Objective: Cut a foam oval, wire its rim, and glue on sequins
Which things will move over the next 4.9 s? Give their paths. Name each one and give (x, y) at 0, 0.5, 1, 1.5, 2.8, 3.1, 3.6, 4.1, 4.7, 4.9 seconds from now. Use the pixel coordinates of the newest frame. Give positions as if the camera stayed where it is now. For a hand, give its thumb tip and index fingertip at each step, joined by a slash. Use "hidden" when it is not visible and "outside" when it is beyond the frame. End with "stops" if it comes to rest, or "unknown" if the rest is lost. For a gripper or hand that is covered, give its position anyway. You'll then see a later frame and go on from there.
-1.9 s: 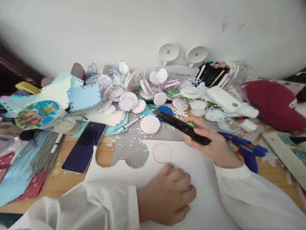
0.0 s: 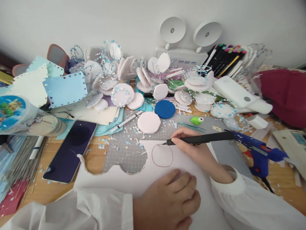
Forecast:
black utility knife: (199, 139) (200, 140) (201, 140) (206, 137) (209, 140) (221, 135) (217, 156) (215, 157) (218, 162) (216, 167)
left hand: (194, 220)/(200, 194) (196, 223)/(202, 191) (195, 221)/(201, 190) (197, 223)/(202, 191) (196, 224)/(203, 193) (196, 222)/(202, 190) (197, 219)/(202, 187) stops
right hand: (172, 138)/(173, 141) (174, 139)/(176, 143) (177, 137)/(180, 144) (184, 133)/(190, 143) (184, 136)/(191, 144) (200, 127)/(197, 136) (188, 146)/(185, 143) (188, 149)/(185, 147) (187, 150)/(184, 147) (185, 153)/(180, 149)

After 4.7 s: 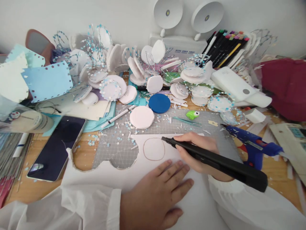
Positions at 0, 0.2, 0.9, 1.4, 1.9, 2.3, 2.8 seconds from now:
black utility knife: (209, 158) (208, 164) (208, 173) (208, 182) (204, 174) (196, 174) (197, 185)
left hand: (186, 213)/(194, 182) (187, 214)/(193, 182) (188, 213)/(194, 180) (186, 215)/(189, 181) (187, 219)/(196, 192) (186, 217)/(197, 191) (186, 216)/(195, 194)
right hand: (179, 146)/(176, 143) (177, 150)/(172, 145) (176, 153)/(175, 156) (175, 157)/(177, 161) (176, 165)/(167, 160) (172, 168)/(161, 164) (167, 171)/(156, 170)

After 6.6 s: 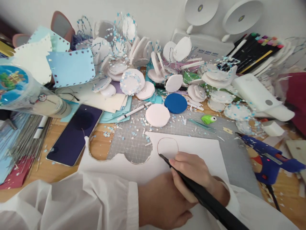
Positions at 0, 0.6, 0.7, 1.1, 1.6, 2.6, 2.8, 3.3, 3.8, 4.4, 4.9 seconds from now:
black utility knife: (201, 194) (200, 197) (201, 197) (225, 188) (204, 189) (189, 198) (207, 197) (195, 175) (192, 187) (225, 157) (230, 150)
left hand: (192, 218)/(194, 200) (193, 216)/(190, 204) (193, 216)/(190, 203) (197, 219)/(207, 195) (193, 220)/(202, 197) (193, 217)/(204, 201) (192, 218)/(200, 198) (192, 219)/(194, 200) (194, 219)/(204, 200) (171, 162)/(176, 153) (167, 149)/(157, 134)
right hand: (176, 170)/(172, 173) (174, 170)/(169, 176) (173, 170)/(170, 175) (188, 163)/(183, 161) (168, 157)/(168, 158) (164, 163)/(167, 172) (171, 162)/(170, 162) (165, 149)/(168, 156) (165, 158)/(167, 161) (197, 132)/(199, 130) (208, 132)/(210, 117)

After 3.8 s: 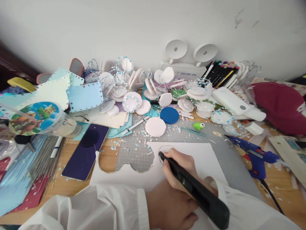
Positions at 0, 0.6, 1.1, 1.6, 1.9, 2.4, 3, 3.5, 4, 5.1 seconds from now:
black utility knife: (191, 184) (214, 155) (214, 148) (212, 139) (207, 138) (199, 140) (207, 160) (207, 163) (213, 167) (199, 135)
large white foam sheet: (160, 190) (160, 190) (162, 190) (167, 195) (165, 193) (164, 192) (161, 191) (162, 193) (162, 193) (163, 196)
left hand: (201, 219)/(207, 200) (172, 166)/(175, 158) (168, 155)/(158, 143) (162, 151)/(156, 145) (160, 151)/(154, 144) (160, 151)/(155, 145) (156, 145)/(156, 144) (155, 145)/(157, 144) (155, 145)/(156, 144) (189, 215)/(183, 172)
right hand: (166, 163)/(168, 165) (189, 137)/(190, 135) (195, 136)/(195, 124) (211, 133)/(194, 123) (205, 133)/(195, 124) (195, 134)/(184, 124) (180, 148)/(180, 145) (179, 150)/(181, 149) (184, 152)/(187, 152) (182, 133)/(180, 133)

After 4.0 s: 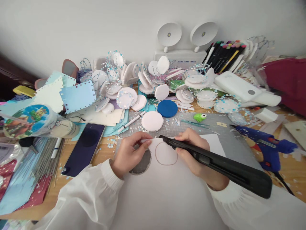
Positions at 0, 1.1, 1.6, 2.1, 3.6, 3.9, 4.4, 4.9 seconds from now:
black utility knife: (211, 161) (197, 127) hidden hidden (212, 127) (209, 127) (187, 123) (187, 122)
large white foam sheet: (159, 190) (164, 196) stops
left hand: (150, 141)/(152, 140) (188, 212)/(182, 167) (189, 208)/(181, 165) (189, 209)/(181, 165) (188, 208)/(181, 165) (188, 208)/(182, 165) (189, 208)/(181, 168) (189, 208)/(182, 168)
right hand: (179, 146)/(182, 146) (178, 126)/(177, 126) unknown

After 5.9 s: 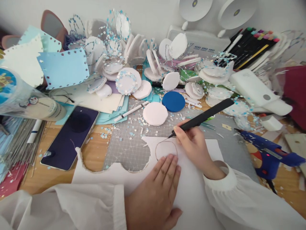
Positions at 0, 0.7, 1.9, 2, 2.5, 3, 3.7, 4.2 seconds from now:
black utility knife: (200, 119) (204, 120) (277, 140) (280, 140) (302, 148) (278, 142) (266, 136) (227, 145)
left hand: (184, 210)/(181, 168) (184, 210)/(181, 168) (181, 155)/(159, 142) (184, 159)/(159, 148) (189, 163)/(161, 155) (165, 149)/(162, 139) (160, 146)/(155, 139) (160, 145)/(152, 139)
right hand: (175, 127)/(177, 129) (172, 130)/(176, 133) (244, 123)/(241, 136) (245, 124)/(243, 138) (248, 129)/(244, 139) (234, 126)/(232, 135) (211, 126)/(211, 129) (180, 134)/(182, 134)

